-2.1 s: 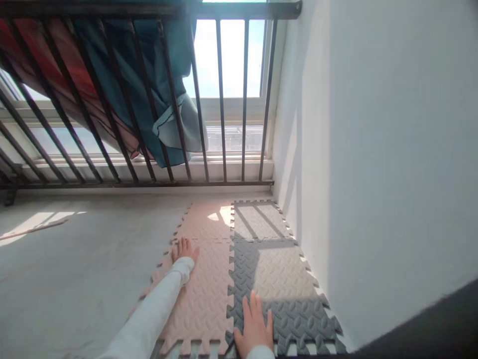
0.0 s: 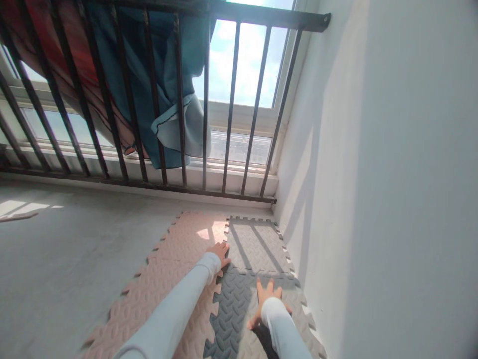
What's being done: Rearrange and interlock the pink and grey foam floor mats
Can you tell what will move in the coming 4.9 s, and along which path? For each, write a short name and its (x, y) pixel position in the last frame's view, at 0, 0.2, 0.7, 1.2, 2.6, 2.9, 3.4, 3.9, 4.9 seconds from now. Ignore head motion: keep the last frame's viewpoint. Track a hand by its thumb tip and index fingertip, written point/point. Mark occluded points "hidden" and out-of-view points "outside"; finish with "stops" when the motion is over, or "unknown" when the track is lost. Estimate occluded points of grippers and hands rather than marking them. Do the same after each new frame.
left hand: (228, 259)/(229, 245) (229, 249)/(227, 241) (230, 243)/(228, 232) (228, 235)/(227, 230) (224, 263)/(224, 248) (221, 285)/(223, 262) (197, 319)/(195, 290) outside/(187, 303) outside
right hand: (251, 331)/(257, 277) (253, 332)/(257, 277) (251, 335)/(257, 276) (249, 339)/(257, 277) (246, 336)/(255, 275) (247, 336)/(256, 274) (250, 331)/(256, 273) (250, 329)/(257, 274) outside

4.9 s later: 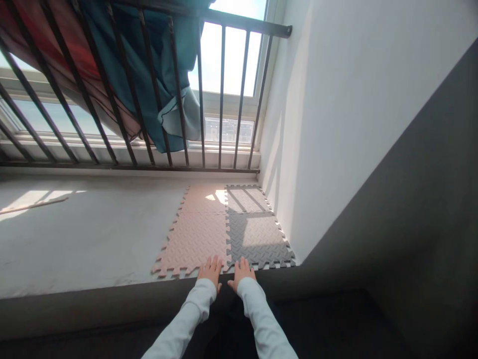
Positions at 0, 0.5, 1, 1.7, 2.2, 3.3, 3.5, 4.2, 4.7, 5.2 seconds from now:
left hand: (216, 286)/(221, 260) (221, 281)/(222, 261) (221, 284)/(223, 264) (218, 265)/(220, 255) (221, 234)/(218, 223) (230, 230)/(226, 221) (225, 241)/(220, 228) (197, 261)/(198, 247) (219, 273)/(222, 270) (223, 279)/(223, 272)
right hand: (228, 284)/(237, 261) (234, 286)/(233, 265) (237, 278)/(234, 269) (238, 285)/(236, 276) (242, 277)/(241, 266) (238, 275)/(242, 259) (239, 275)/(242, 259) (240, 274)/(242, 258) (236, 283)/(237, 265) (235, 289)/(235, 270)

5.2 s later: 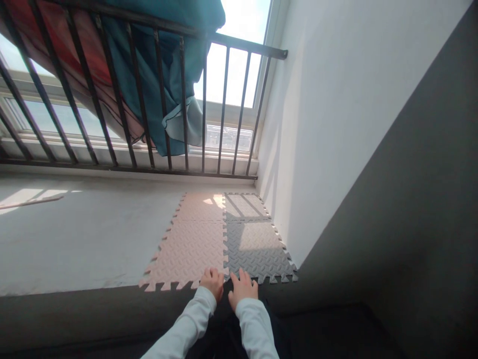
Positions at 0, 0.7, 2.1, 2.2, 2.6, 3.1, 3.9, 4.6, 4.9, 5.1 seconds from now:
left hand: (218, 285)/(218, 277) (220, 276)/(218, 275) (217, 277)/(217, 278) (216, 277)/(217, 279) (216, 275)/(216, 277) (218, 274)/(216, 277) (219, 278)/(219, 272) (212, 282)/(217, 275) (220, 276)/(218, 276) (220, 275)/(218, 275)

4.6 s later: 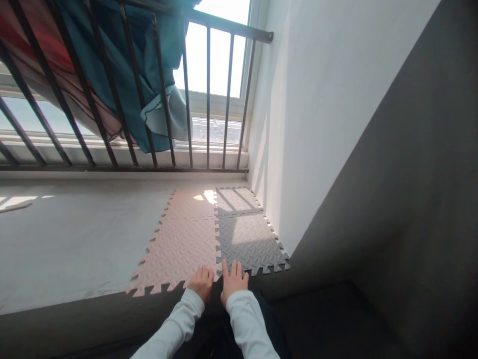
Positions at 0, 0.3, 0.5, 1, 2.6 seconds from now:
pink foam mat: (181, 251) (181, 251) (181, 251) (180, 251) (185, 236)
left hand: (205, 279)/(210, 271) (213, 272)/(211, 272) (213, 271)/(211, 272) (210, 273)/(210, 276) (202, 249)/(204, 253)
right hand: (222, 292)/(223, 261) (223, 279)/(228, 259) (224, 278)/(227, 261) (232, 263)/(231, 255) (213, 228)/(213, 219)

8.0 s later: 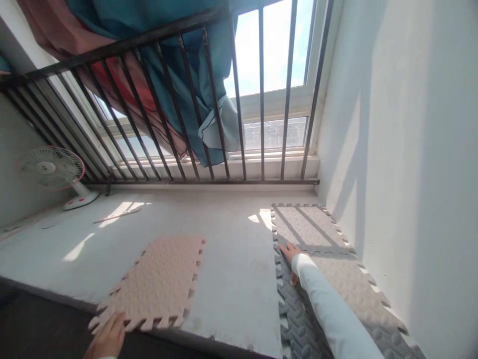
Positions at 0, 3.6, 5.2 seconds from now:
pink foam mat: (155, 281) (165, 291) (165, 291)
grey foam mat: (344, 304) (326, 312) (336, 339)
grey foam mat: (310, 229) (301, 221) hidden
left hand: (118, 323)/(131, 313) (280, 226)/(276, 225) unknown

